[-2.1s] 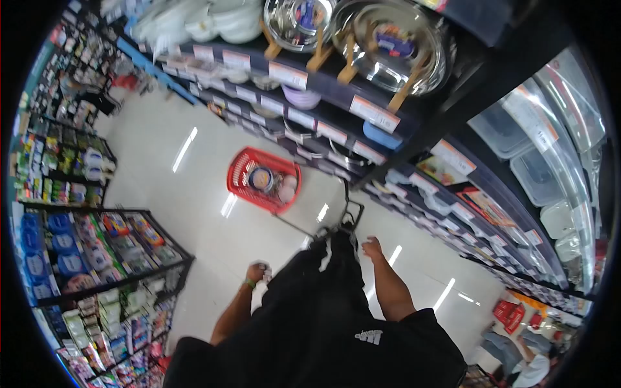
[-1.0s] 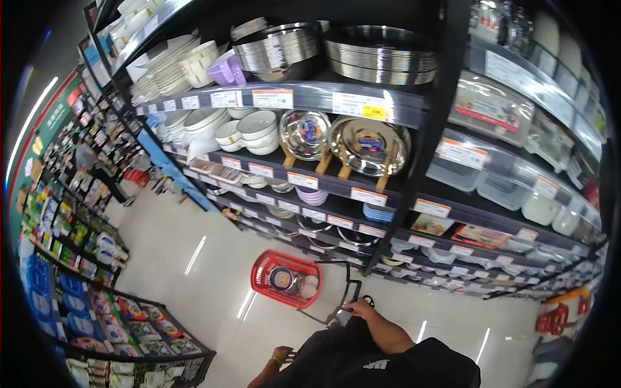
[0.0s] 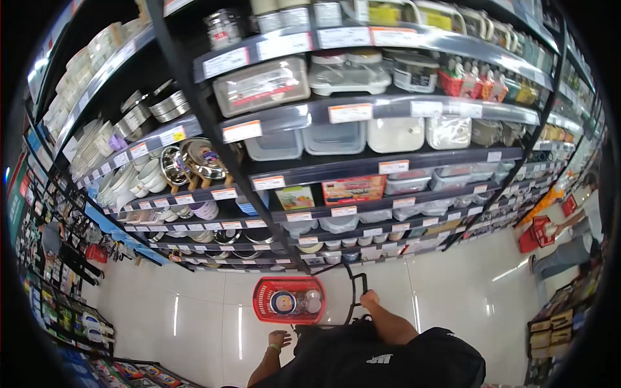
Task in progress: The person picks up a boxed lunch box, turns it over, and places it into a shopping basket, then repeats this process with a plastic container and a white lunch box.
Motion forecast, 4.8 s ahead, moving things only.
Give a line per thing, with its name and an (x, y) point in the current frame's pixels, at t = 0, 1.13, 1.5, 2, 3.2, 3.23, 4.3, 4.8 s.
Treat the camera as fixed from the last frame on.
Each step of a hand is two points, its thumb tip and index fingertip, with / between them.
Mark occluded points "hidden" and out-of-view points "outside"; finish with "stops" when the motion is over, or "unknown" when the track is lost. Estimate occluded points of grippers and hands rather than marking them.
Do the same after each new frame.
red shopping basket with black pull handle: (289, 300) (356, 301) (356, 300) (355, 300) (364, 303) stops
left hand: (286, 331)/(287, 331) (299, 342)/(302, 340) (307, 334)/(310, 333) (311, 328)/(314, 326) (281, 299)/(282, 296) (280, 296)/(282, 294) (282, 189)/(281, 189) (279, 200)/(273, 190)
right hand: (362, 294)/(366, 294) (444, 285)/(451, 285) (439, 295)/(442, 294) (415, 314)/(413, 313) (370, 303)/(368, 301) (368, 304)/(367, 303) (299, 189)/(306, 185) (295, 209)/(307, 201)

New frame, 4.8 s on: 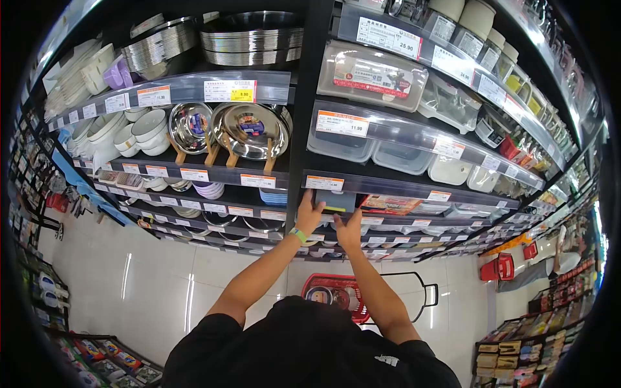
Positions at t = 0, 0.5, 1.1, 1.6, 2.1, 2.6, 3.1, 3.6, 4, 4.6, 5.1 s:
boxed lunch box (gray, white and green carton): (335, 202) (333, 210) (336, 218) (359, 305) (407, 318) (418, 324) (447, 291) (460, 294) (452, 307) (449, 316) (464, 314)
left hand: (323, 202)/(315, 187) (318, 226)/(311, 202) (313, 233)/(312, 227) (351, 299)/(352, 293) (416, 333)/(403, 306) (415, 325)/(408, 308) (427, 300)/(411, 268) (443, 324)/(434, 293) (435, 334)/(428, 313) (435, 340)/(425, 316) (459, 343)/(461, 318)
right hand: (337, 215)/(351, 208) (349, 210)/(344, 214) (359, 223)/(353, 221) (390, 303)/(378, 298) (441, 299)/(436, 295) (468, 345)/(461, 302) (506, 308)/(512, 268) (506, 343)/(495, 293) (503, 344)/(492, 299) (499, 349)/(494, 306) (501, 338)/(485, 300)

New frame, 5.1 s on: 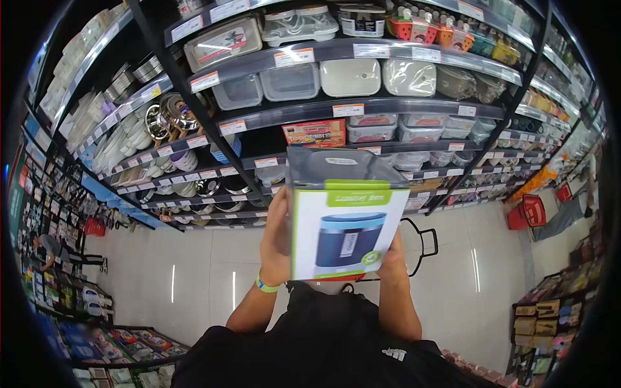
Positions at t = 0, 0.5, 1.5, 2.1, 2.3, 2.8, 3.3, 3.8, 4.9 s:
boxed lunch box (gray, white and green carton): (344, 217) (330, 217) (357, 212) (337, 193) (328, 190) (331, 193) (329, 204) (321, 197) (328, 202)
left hand: (315, 250)/(285, 200) (311, 263)/(314, 253) (332, 253)/(333, 242) (314, 234)/(303, 219) (296, 231)/(293, 216) (299, 241)/(300, 222) (300, 254)/(303, 236) (291, 253)/(290, 228) (277, 252)/(295, 231)

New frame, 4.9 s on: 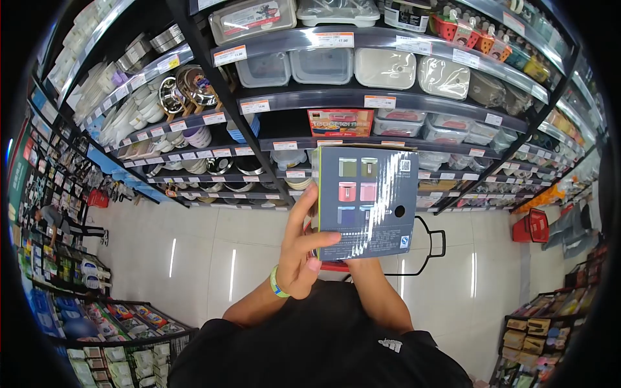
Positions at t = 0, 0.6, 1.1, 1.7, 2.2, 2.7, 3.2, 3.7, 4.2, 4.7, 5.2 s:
boxed lunch box (gray, white and green carton): (366, 202) (374, 202) (370, 204) (365, 198) (380, 207) (365, 196) (378, 203) (388, 207) (391, 194) (407, 196) (393, 197)
left hand: (315, 256)/(338, 235) (325, 258)/(343, 233) (324, 263)/(339, 238) (315, 255)/(333, 232) (334, 262)/(351, 239) (314, 252)/(333, 227) (340, 260)/(353, 232) (357, 258)/(370, 234) (340, 244)/(359, 221) (359, 244)/(378, 223) (354, 242)/(373, 222)
right hand: (363, 199)/(343, 189) (371, 197)/(351, 186) (364, 201)/(345, 194) (362, 195)/(342, 185) (371, 203)/(354, 196) (359, 198)/(340, 188) (378, 203)/(358, 193) (390, 206)/(370, 195) unknown

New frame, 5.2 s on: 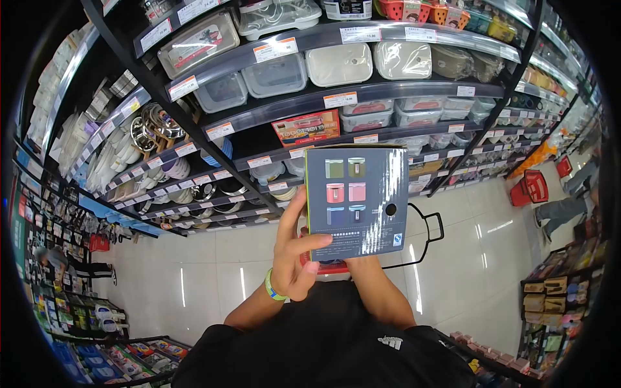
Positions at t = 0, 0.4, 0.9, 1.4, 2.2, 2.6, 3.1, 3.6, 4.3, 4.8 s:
boxed lunch box (gray, white and green carton): (356, 202) (345, 201) (345, 206) (345, 202) (347, 218) (310, 214) (308, 220) (287, 227) (306, 221) (295, 226)
left hand: (313, 259)/(328, 237) (297, 259)/(314, 237) (304, 265)/(315, 241) unknown
right hand: (346, 206)/(333, 195) (349, 201)/(329, 194) (350, 203)/(323, 201) (351, 199)/(327, 192) (350, 209)/(325, 207) (368, 211)/(335, 196) (361, 254)/(354, 196) (320, 287)/(356, 213) (315, 273)/(349, 216) (306, 270)/(350, 215)

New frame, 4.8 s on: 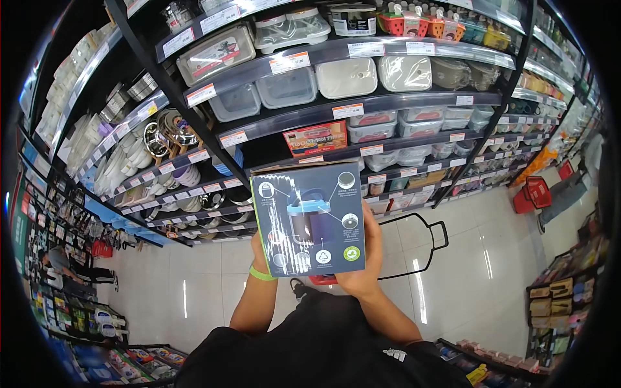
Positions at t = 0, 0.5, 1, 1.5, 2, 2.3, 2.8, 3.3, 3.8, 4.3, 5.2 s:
boxed lunch box (gray, white and green carton): (310, 219) (296, 232) (312, 221) (316, 226) (296, 224) (308, 219) (323, 217) (313, 225) (325, 221) (326, 232) (310, 232)
left hand: (265, 222)/(283, 209) (253, 240)/(267, 222) (259, 219)/(273, 203) (258, 219)/(264, 189) (235, 221)/(232, 184) (248, 228)/(256, 175) (290, 273)/(273, 220) (298, 293)/(278, 268) (313, 298)/(282, 270) (312, 301)/(281, 273) (274, 286)/(256, 246)
right hand: (322, 255)/(361, 204) (311, 263)/(338, 206) (329, 248)/(357, 196) (328, 255)/(352, 202) (310, 252)/(330, 201) (317, 248)/(345, 198) (324, 258)/(353, 207) (318, 255)/(338, 213) (330, 253)/(347, 216) (344, 263)/(351, 231) (338, 253)/(341, 235)

